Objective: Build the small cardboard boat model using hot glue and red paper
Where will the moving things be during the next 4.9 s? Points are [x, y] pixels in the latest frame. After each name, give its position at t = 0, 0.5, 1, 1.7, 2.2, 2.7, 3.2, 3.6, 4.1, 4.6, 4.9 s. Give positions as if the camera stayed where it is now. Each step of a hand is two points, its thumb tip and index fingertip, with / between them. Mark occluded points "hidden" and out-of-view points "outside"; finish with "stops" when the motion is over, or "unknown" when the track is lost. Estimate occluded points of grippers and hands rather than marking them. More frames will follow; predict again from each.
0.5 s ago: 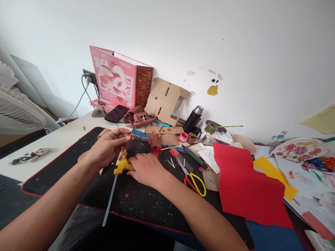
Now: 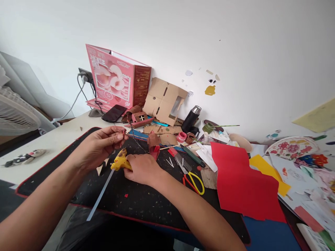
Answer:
yellow hot glue gun: [120, 162] [128, 153] [149, 139] [150, 143] [150, 145] stops
small red and white paper strip: [125, 131] [109, 131] [118, 137] [129, 138] [133, 140] stops
left hand: [125, 137]/[124, 130] [112, 131]/[110, 122] [123, 135]/[119, 132] [133, 140]/[127, 134] [137, 142]/[132, 135] stops
right hand: [124, 169]/[128, 162] [126, 162]/[128, 156] [150, 141]/[148, 145] [145, 146]/[144, 154] [146, 149]/[147, 159] [147, 149]/[149, 161] [147, 149]/[150, 163] stops

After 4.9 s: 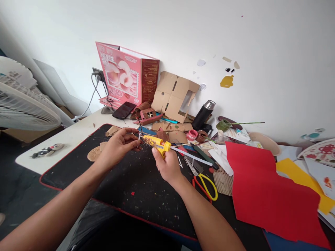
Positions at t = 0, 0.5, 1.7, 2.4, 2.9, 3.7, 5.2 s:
yellow hot glue gun: [158, 144] [158, 144] [135, 154] [128, 161] [137, 163] stops
small red and white paper strip: [139, 137] [139, 137] [121, 129] [132, 133] [151, 144] [158, 147] [168, 146]
small cardboard boat with red bow: [161, 134] [161, 134] [161, 134] [161, 134] [161, 134] [161, 134] [166, 145]
left hand: [144, 140]/[139, 133] [144, 140]/[139, 132] [127, 133]/[120, 126] [135, 140]/[129, 132] [152, 148]/[148, 142] [157, 150]/[155, 144] [160, 146]/[166, 134]
right hand: [152, 148]/[157, 163] [153, 148]/[158, 163] [137, 159]/[142, 155] [134, 161]/[137, 158] [158, 141]/[158, 142] [161, 144]/[161, 147] [173, 144]/[173, 147]

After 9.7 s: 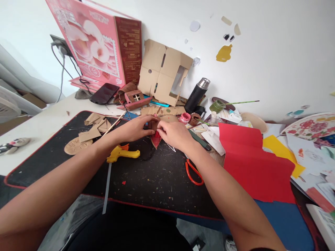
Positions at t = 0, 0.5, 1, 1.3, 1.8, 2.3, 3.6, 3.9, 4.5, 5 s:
left hand: [155, 131]/[159, 121] [156, 131]/[159, 121] [156, 131]/[160, 120] [156, 131]/[160, 119] [157, 131]/[160, 120] [159, 131]/[160, 121] [158, 126]/[156, 119] [158, 127]/[155, 127] [159, 127]/[157, 128] [157, 127]/[155, 130]
right hand: [159, 130]/[159, 130] [159, 129]/[159, 130] [159, 129]/[159, 130] [159, 129]/[158, 130] [162, 124]/[160, 125] [168, 126]/[166, 127] [165, 129]/[163, 130] [165, 129]/[163, 130] [162, 131]/[159, 128] [161, 132]/[158, 127]

